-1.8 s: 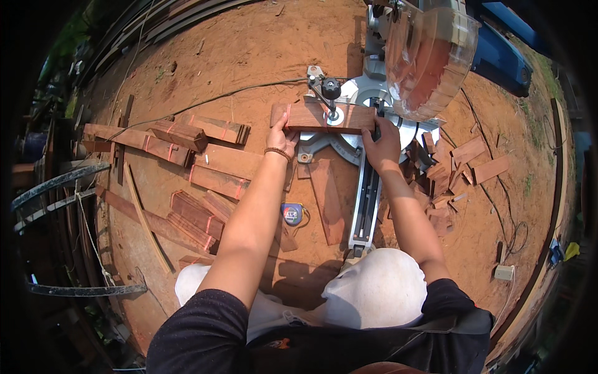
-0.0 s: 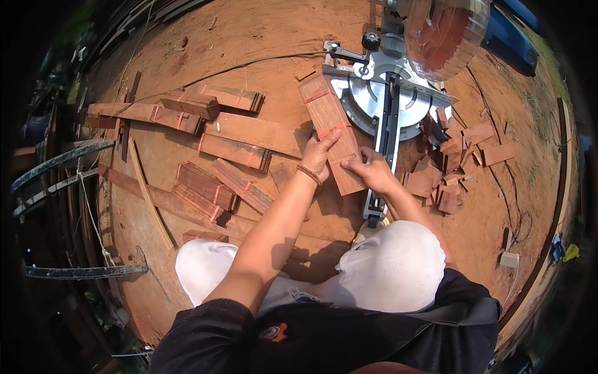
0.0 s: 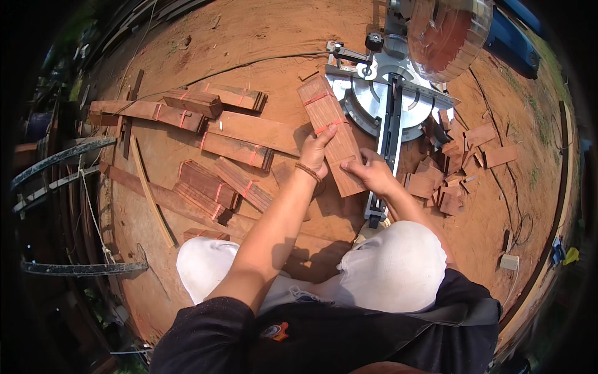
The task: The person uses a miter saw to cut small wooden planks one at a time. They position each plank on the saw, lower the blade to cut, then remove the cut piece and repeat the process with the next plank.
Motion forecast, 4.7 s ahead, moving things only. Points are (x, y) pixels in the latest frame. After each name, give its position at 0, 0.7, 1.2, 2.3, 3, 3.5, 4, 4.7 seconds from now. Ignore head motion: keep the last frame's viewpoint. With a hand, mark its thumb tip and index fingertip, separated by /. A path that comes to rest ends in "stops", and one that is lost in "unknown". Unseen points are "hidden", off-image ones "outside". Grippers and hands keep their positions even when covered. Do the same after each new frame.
stack of short reddish wooden planks: (332, 136) (336, 166) (354, 148) (362, 100) (362, 92) (362, 91) (356, 84) (364, 84)
hold-down clamp with black knob: (362, 55) (362, 55) (362, 55) (362, 55) (362, 55) (362, 55) (360, 47) (326, 36)
thin red binding loop: (317, 98) (313, 111) (282, 74) stops
thin red binding loop: (331, 125) (309, 113) (227, 90) stops
left hand: (333, 126)/(337, 121) (309, 113)/(313, 108) (338, 133)/(338, 134) (312, 87)/(313, 89) (313, 80)/(314, 82) (315, 79)/(316, 80) (312, 79)/(312, 80) (316, 73)/(317, 75)
right hand: (346, 164)/(350, 158) (348, 192)/(358, 181) (352, 181)/(350, 171) (409, 108)/(403, 113) (403, 94)/(408, 121) (403, 95)/(418, 116) (366, 80)/(366, 66) (400, 109)/(410, 98)

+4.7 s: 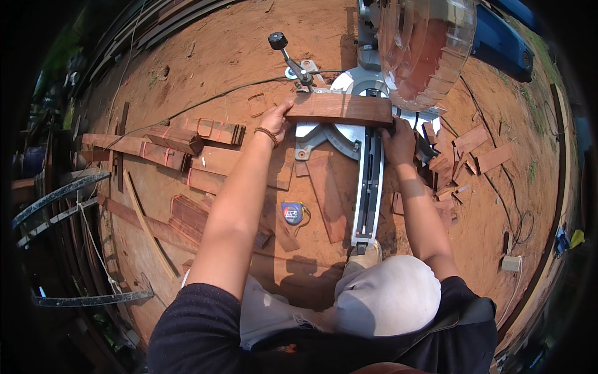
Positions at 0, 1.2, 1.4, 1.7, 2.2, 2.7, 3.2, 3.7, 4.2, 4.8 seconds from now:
stack of short reddish wooden planks: (340, 109) (336, 111) (336, 111) (324, 108) (327, 104) (328, 102) (326, 103) (329, 107) (340, 108) (339, 108)
single thin wooden plank: (284, 228) (288, 215) (309, 164) (317, 101) (320, 98) (320, 97) (319, 98) (322, 100) (337, 101) (336, 101)
miter saw head with blue handle and clear blade guard: (429, 53) (429, 53) (429, 53) (429, 53) (429, 53) (429, 53) (429, 53) (429, 53) (448, 36) (436, 120)
left hand: (290, 101)/(292, 104) (268, 186)/(269, 181) (281, 147)/(283, 142) (284, 101)/(289, 96) (294, 108)/(299, 97) (295, 107)/(296, 98) (295, 105)/(295, 98) (293, 99)/(290, 97) (284, 89)/(296, 95) (272, 100)/(293, 98)
right hand: (382, 129)/(392, 115) (315, 215)/(316, 215) (341, 166)/(344, 154) (348, 124)/(356, 92) (347, 116)/(357, 87) (347, 117)/(358, 87) (348, 117)/(356, 86) (344, 127)/(362, 91) unknown

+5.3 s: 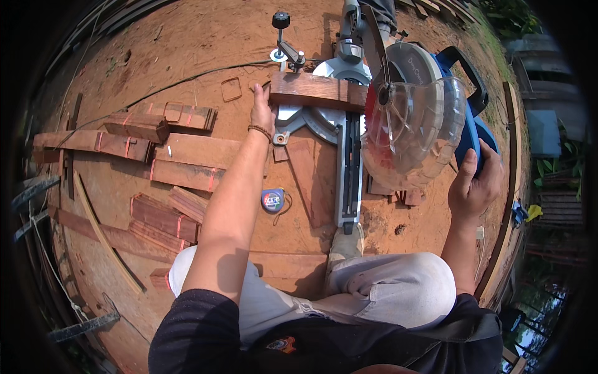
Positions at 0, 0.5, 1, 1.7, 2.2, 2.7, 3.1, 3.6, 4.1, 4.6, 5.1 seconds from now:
miter saw head with blue handle and clear blade guard: (412, 117) (411, 116) (409, 119) (409, 119) (408, 120) (409, 119) (408, 120) (408, 118) (405, 119) (423, 105) (396, 59)
left hand: (253, 83)/(276, 84) (256, 84)/(278, 83) (261, 84)/(278, 85) (266, 84)/(280, 84) unknown
right hand: (470, 148)/(479, 140) (467, 148)/(478, 140) (463, 155)/(471, 144) (462, 155)/(470, 146) (459, 157)/(468, 147) (459, 157)/(469, 148) (458, 158)/(468, 148) (459, 157)/(469, 149) (454, 160)/(466, 150) (504, 125)/(509, 114) (374, 138)/(374, 134)

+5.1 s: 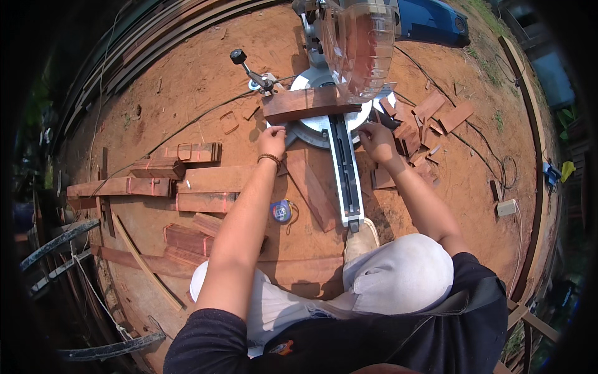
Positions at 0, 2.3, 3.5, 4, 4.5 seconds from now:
stack of short reddish wooden planks: (311, 107) (309, 106) (301, 107) stops
single thin wooden plank: (310, 99) (309, 98) (301, 98) (298, 99) (296, 99)
miter saw head with blue handle and clear blade guard: (358, 50) (376, 28) (379, 100) (375, 110) (373, 112)
left hand: (281, 130)/(282, 129) (312, 128)/(305, 101) stops

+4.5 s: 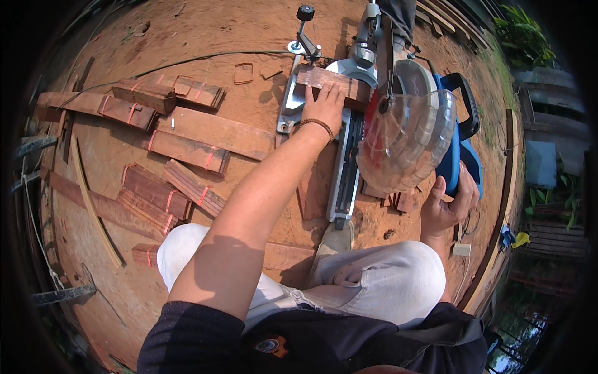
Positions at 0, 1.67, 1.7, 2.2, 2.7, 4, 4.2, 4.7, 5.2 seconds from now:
stack of short reddish wooden planks: (335, 90) (356, 98) (356, 98) (356, 98) (356, 98) (356, 98) (361, 96) stops
single thin wooden plank: (335, 81) (315, 131) stops
miter saw head with blue handle and clear blade guard: (406, 128) (431, 67) (429, 67) (426, 54) (425, 54) (420, 54) (419, 53) (420, 53) (446, 63)
hold-down clamp with black knob: (306, 40) (333, 58) (333, 57) (333, 58) (324, 60) (320, 58) stops
left hand: (332, 112)/(340, 90) (315, 63)/(319, 54) (316, 63)/(320, 54) (318, 60)/(323, 53) (310, 61)/(322, 56) (307, 52)/(308, 47) (312, 55)/(305, 60) (322, 59)/(322, 65) (319, 64)/(315, 66)
right hand: (439, 175)/(460, 166) (517, 46)/(521, 53) (515, 44)/(518, 53) (511, 34)/(518, 34) (508, 35)/(518, 33) (509, 43)/(527, 36) stops

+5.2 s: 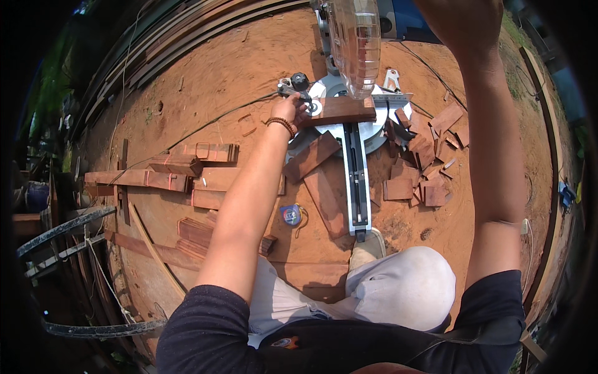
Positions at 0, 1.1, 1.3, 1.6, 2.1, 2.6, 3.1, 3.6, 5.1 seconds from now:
stack of short reddish wooden planks: (332, 111) (312, 118) (310, 120) (319, 115) (335, 109) (339, 106) (339, 106) (342, 107) (318, 110)
left hand: (297, 95)/(295, 97) (306, 113)/(305, 97) (300, 119)/(303, 108) (296, 123)/(301, 102) (290, 128)/(293, 114) (302, 129)/(302, 109) (302, 130)/(303, 108) (300, 132)/(303, 102) (289, 130)/(292, 112)

